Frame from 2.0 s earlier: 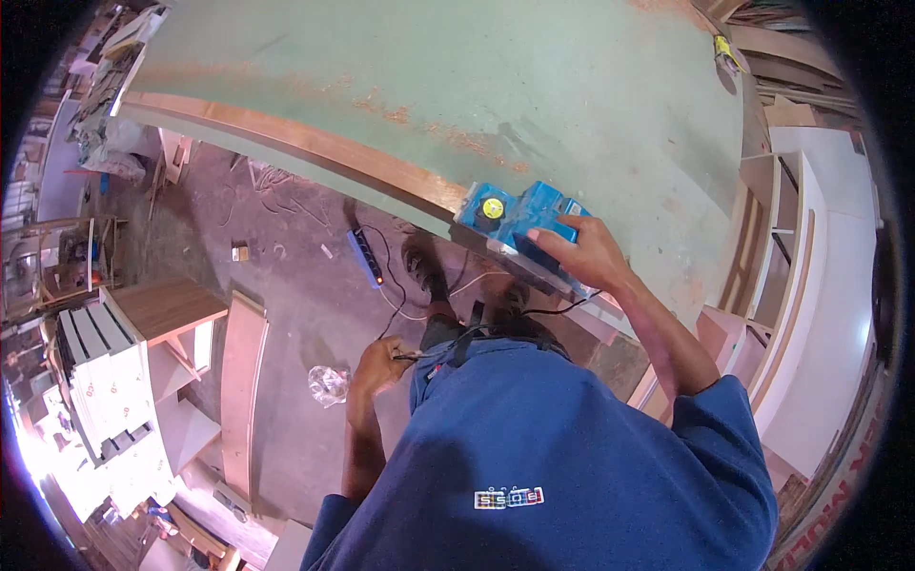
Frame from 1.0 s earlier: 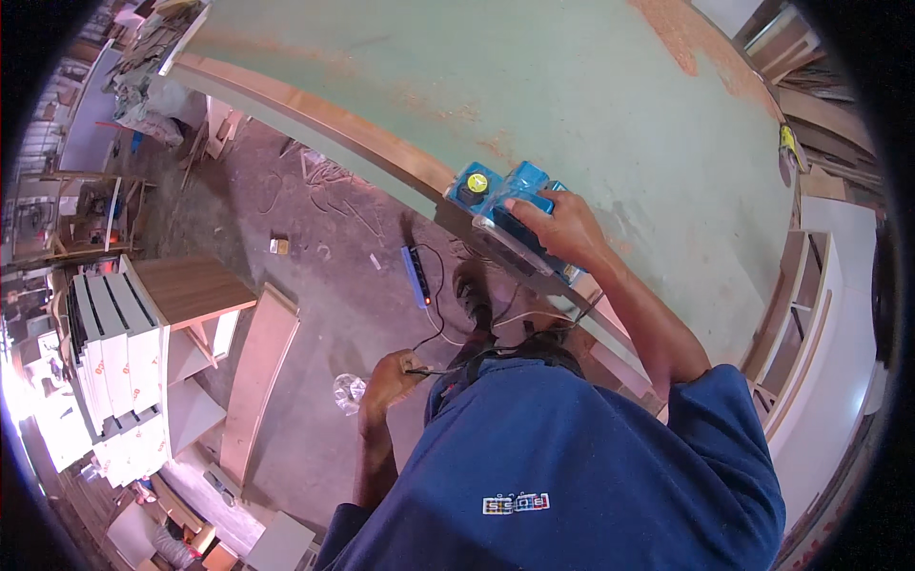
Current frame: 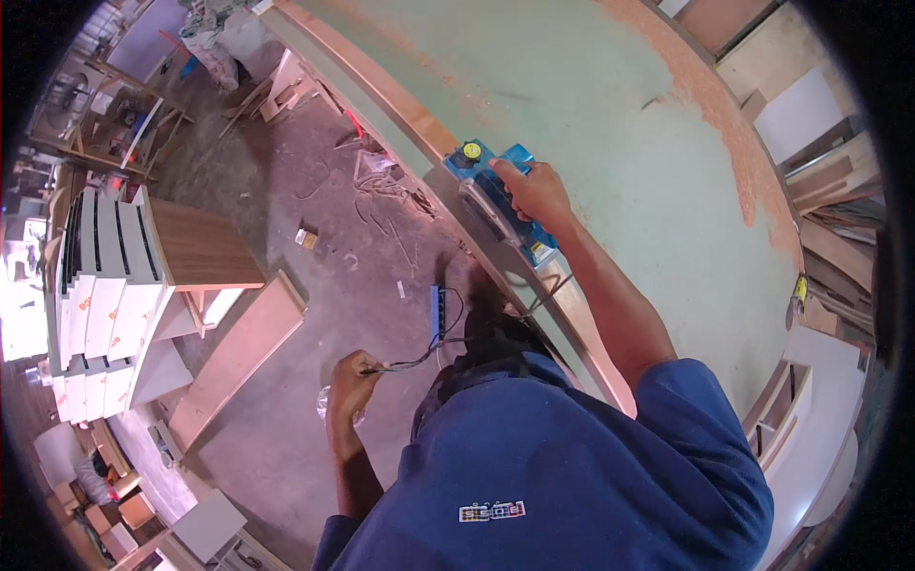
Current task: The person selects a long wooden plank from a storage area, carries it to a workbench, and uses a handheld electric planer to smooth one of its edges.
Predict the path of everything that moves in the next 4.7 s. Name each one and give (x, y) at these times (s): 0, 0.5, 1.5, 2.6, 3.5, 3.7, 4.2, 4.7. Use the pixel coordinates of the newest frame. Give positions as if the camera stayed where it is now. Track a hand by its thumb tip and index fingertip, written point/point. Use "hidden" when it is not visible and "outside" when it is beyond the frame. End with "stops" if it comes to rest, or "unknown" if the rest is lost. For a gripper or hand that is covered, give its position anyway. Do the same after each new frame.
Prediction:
blue electric hand planer: (499, 197) (438, 122) (357, 43) outside outside outside outside (246, 265)
long wooden plank: (440, 143) (440, 143) (440, 143) (440, 143) (440, 143) (440, 143) (440, 143) (386, 75)
black power cord: (407, 364) (356, 285) (316, 196) (299, 121) (288, 98) (292, 90) (335, 116) (262, 192)
left hand: (385, 365)/(376, 371) (321, 290)/(314, 299) (291, 194)/(284, 208) (266, 144)/(263, 156) (258, 123)/(257, 136) (257, 120)/(258, 131) (250, 115)/(255, 114) (312, 38)/(315, 37)
right hand: (494, 163)/(514, 196) (427, 94)/(457, 122) (346, 23)/(374, 41) outside outside outside outside (259, 281)/(257, 286)

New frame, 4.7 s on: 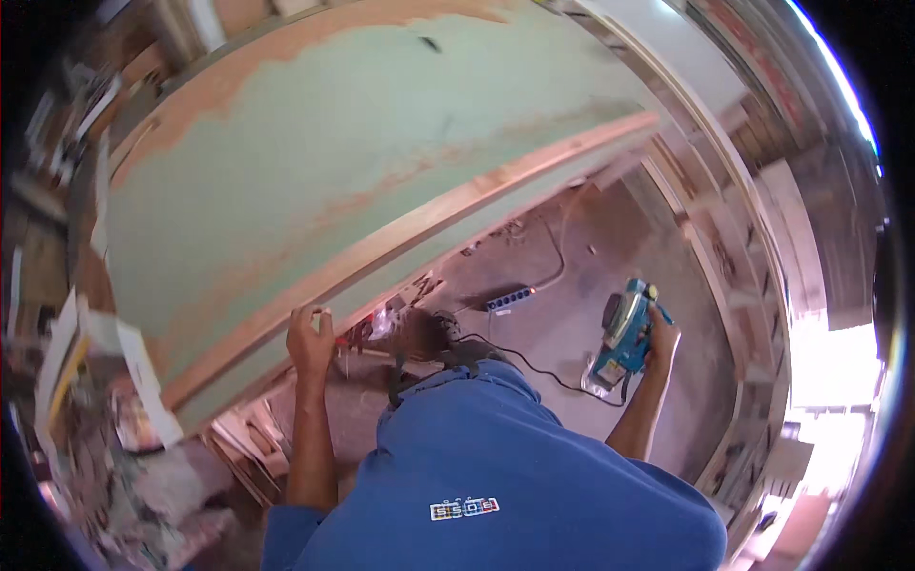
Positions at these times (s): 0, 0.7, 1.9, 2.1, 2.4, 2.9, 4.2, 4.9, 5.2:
blue electric hand planer: (625, 337) (602, 395) (684, 291) (691, 278) (700, 253) (697, 209) (661, 132) (650, 115) (644, 117)
long wooden plank: (407, 233) (463, 183) (557, 154) (550, 153) (533, 155) (548, 167) (613, 175) (725, 113) (723, 109)
black power cord: (529, 365) (518, 301) hidden hidden hidden hidden hidden hidden hidden
left hand: (325, 312)/(319, 311) (494, 200)/(484, 169) (613, 139)/(608, 128) (620, 137)/(610, 130) (617, 135)/(605, 124) (611, 124)/(605, 127) (646, 147)/(647, 161) (743, 118)/(741, 104) (745, 117)/(740, 104)
right hand: (650, 301)/(647, 312) (623, 388)/(619, 393) (695, 286)/(692, 291) (699, 272)/(697, 277) (702, 247)/(702, 252) (698, 203)/(699, 206) (663, 129)/(662, 130) (650, 113)/(651, 114) (646, 118)/(647, 118)

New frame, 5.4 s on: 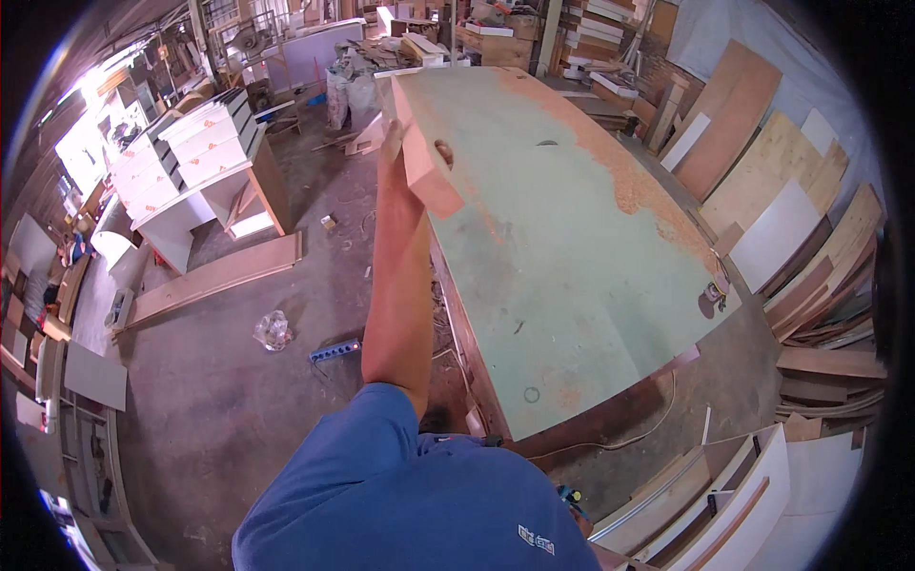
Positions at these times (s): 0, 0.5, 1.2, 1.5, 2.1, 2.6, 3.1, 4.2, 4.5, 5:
blue electric hand planer: (569, 500) (566, 501) (573, 513) (568, 516) (560, 519) (569, 534) (617, 513) (527, 359) (509, 341) (481, 289)
long wooden plank: (416, 146) (408, 228) (438, 208) (437, 210) (442, 222) stops
black power cord: hidden hidden hidden hidden hidden hidden (518, 528) (419, 426) (407, 406) (398, 385)
left hand: (391, 118)/(423, 120) (418, 266)/(427, 279) (463, 238)/(451, 248) (471, 252)/(456, 262) (493, 304)/(452, 290) (484, 293)/(446, 284) (512, 483)/(523, 463) (366, 409)/(362, 400) (359, 404)/(352, 396) (354, 391)/(347, 388)
right hand: (571, 507)/(570, 515) (571, 506)/(571, 514) (581, 512)/(579, 519) (583, 522)/(580, 530) (581, 521)/(576, 527) (583, 535)/(577, 537) (653, 507)/(641, 512) (538, 349)/(549, 363) (512, 334)/(524, 343) (477, 282)/(493, 294)

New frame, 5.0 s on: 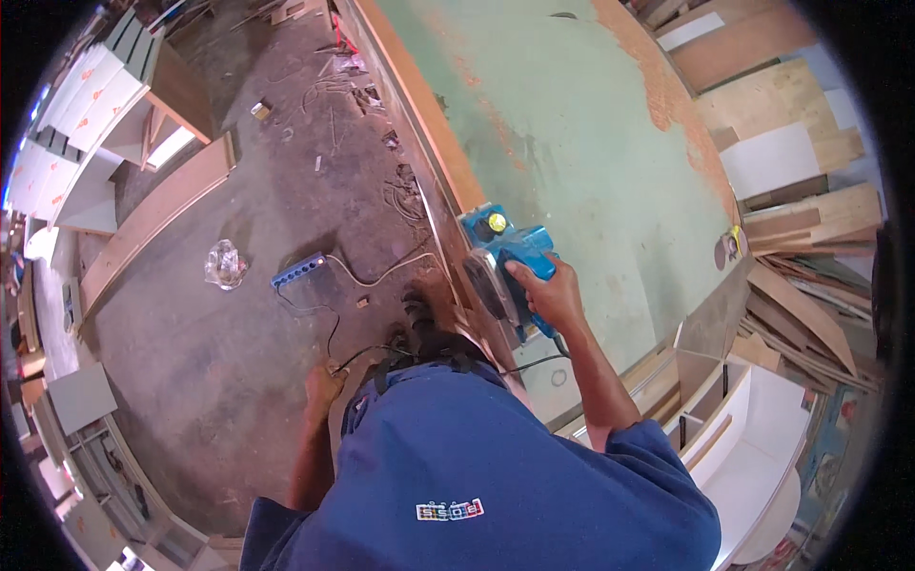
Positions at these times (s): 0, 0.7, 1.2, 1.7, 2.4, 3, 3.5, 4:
blue electric hand planer: (510, 271) (425, 98) (436, 122) (523, 293) (545, 363) (515, 287) (465, 190) (492, 237)
black power cord: (393, 350) (373, 318) (379, 300) (409, 354) (427, 397) (426, 377) (395, 353) (397, 343)
left hand: (347, 372)/(336, 366) (345, 385)/(339, 390) (340, 387)/(332, 390) (350, 395)/(341, 394) (378, 413)/(365, 410) (366, 403)/(352, 401) (356, 391)/(341, 390) (331, 395)/(327, 399)
right hand: (509, 267)/(523, 272) (409, 64)/(432, 83) (417, 78)/(439, 103) (521, 272)/(533, 288) (551, 364)/(559, 362) (512, 269)/(527, 283) (452, 153)/(472, 175) (485, 208)/(503, 229)

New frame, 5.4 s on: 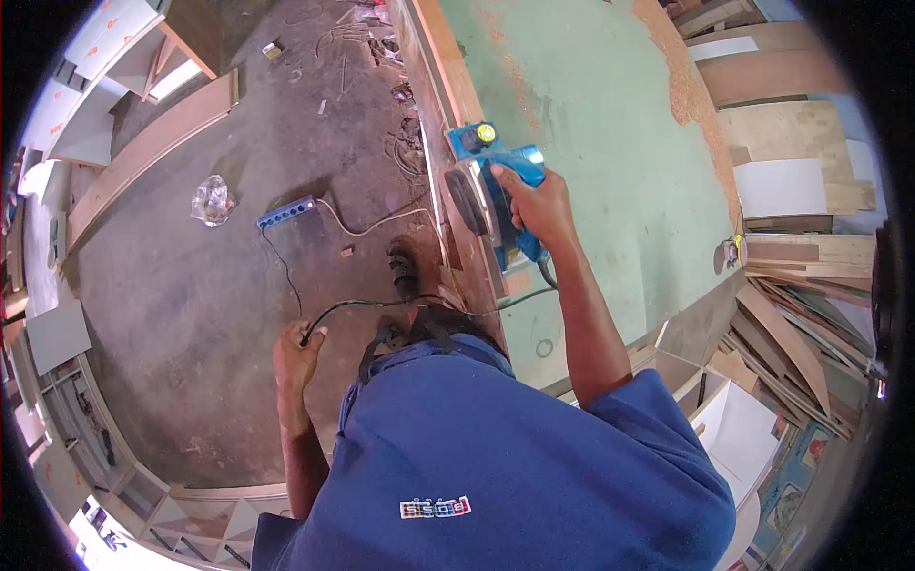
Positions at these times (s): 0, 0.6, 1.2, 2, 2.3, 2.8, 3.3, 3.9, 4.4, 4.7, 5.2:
blue electric hand planer: (496, 194) (461, 75) (434, 7) outside outside outside outside outside outside outside outside
black power cord: (393, 303) (374, 232) (349, 141) (330, 27) (327, 4) outside outside outside stops
left hand: (322, 332)/(309, 330) (301, 291)/(291, 296) (277, 198)/(267, 205) (266, 49)/(257, 55) (268, 21)/(258, 28) outside outside outside outside outside outside
right hand: (497, 171)/(511, 190) (451, 46)/(466, 67) outside outside outside outside outside outside outside outside outside

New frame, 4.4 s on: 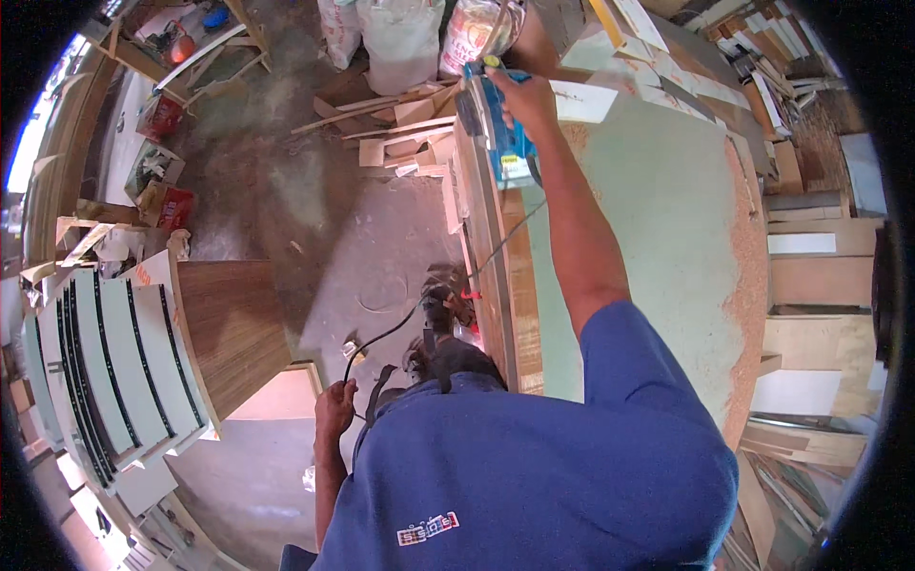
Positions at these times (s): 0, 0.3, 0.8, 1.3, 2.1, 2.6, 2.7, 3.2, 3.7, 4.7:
blue electric hand planer: (497, 121) (503, 151) (537, 341) (540, 504) (537, 438) (528, 312) (527, 283) (507, 154) (503, 132) (500, 511)
black power cord: (407, 317) (417, 316) (418, 361) (446, 462) (433, 433) (423, 388) (423, 379) (431, 330) (418, 313) (459, 385)
left hand: (351, 381)/(353, 393) (350, 386)/(350, 397) (341, 407)/(337, 407) (426, 460)/(413, 450) (381, 433)/(369, 433) (358, 399)/(349, 406) (357, 392)/(349, 401) (355, 375)/(351, 391) (342, 378)/(340, 392) (458, 360)/(445, 351)
right hand: (488, 76)/(506, 104) (495, 101)/(515, 132) (540, 320)/(546, 335) (534, 523)/(547, 512) (537, 447)/(554, 435) (530, 300)/(545, 306) (527, 264)/(541, 276) (500, 116)/(514, 141) (495, 94)/(511, 123) (510, 514)/(502, 514)

